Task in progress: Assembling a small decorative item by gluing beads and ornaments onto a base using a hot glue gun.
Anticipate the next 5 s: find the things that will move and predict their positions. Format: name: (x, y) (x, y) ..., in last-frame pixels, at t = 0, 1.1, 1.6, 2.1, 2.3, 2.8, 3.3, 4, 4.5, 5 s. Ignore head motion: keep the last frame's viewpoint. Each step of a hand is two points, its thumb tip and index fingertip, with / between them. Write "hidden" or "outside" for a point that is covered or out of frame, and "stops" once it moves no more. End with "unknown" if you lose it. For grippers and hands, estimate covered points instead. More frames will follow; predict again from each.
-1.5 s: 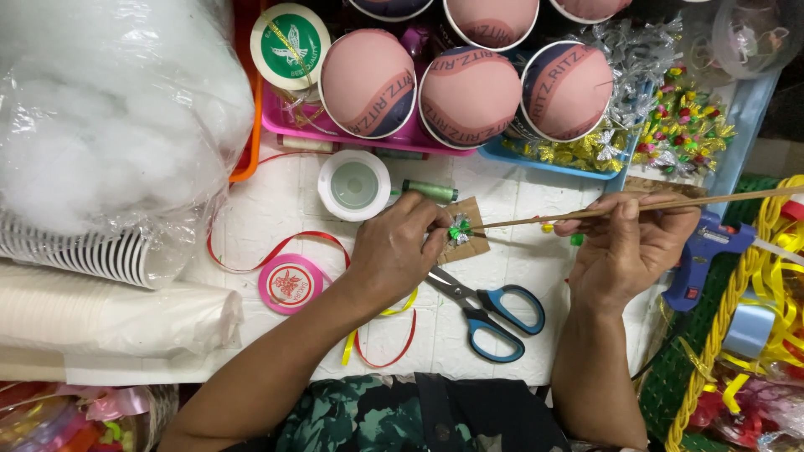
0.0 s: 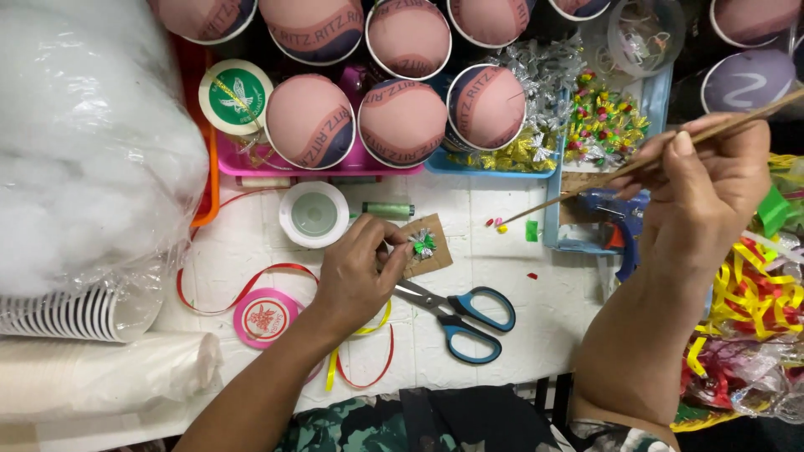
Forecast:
long thin wooden stick: (656, 158) (735, 126) (650, 22) (578, 9) (513, 9) (534, 15) (563, 30) (573, 47) (604, 42) (585, 37)
left hand: (405, 244)/(399, 245) (408, 247)/(402, 248) (406, 247)/(401, 252) (403, 244)/(402, 242) (402, 244)/(401, 243) (401, 244)/(401, 242) (403, 245)/(403, 243) (382, 194)/(392, 201) (371, 184)/(377, 197) (367, 184)/(373, 196)
right hand: (677, 138)/(687, 133) outside outside outside (495, 1)/(504, 12) (483, 59)/(482, 41) (504, 75)/(502, 40) (517, 50)/(503, 63) (551, 44)/(532, 55) (552, 30)/(539, 47)

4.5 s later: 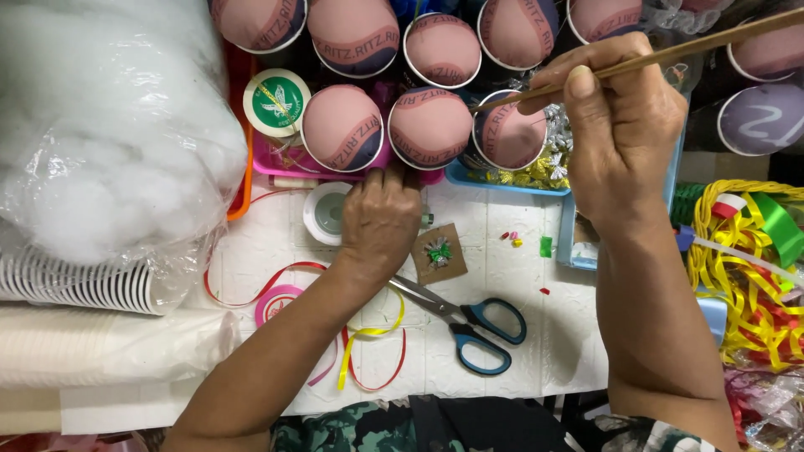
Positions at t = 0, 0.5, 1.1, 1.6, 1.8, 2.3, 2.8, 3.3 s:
long thin wooden stick: (631, 64) (613, 59) (590, 53) (580, 53) (569, 52) (538, 47) (532, 60) (524, 73)
left hand: (395, 190)/(399, 203) (390, 190)/(395, 201) (386, 189)/(394, 199) (385, 192)/(394, 202) (387, 194)/(393, 202) (384, 197)/(391, 205) (381, 195)/(387, 204) (413, 205)/(399, 195)
right hand: (582, 64)/(562, 73) (584, 51)/(569, 67) (573, 41)/(566, 58) (563, 40)/(553, 63) (549, 41)/(540, 65) (519, 37)/(520, 60) (510, 58)/(517, 78) (695, 153)/(709, 89)

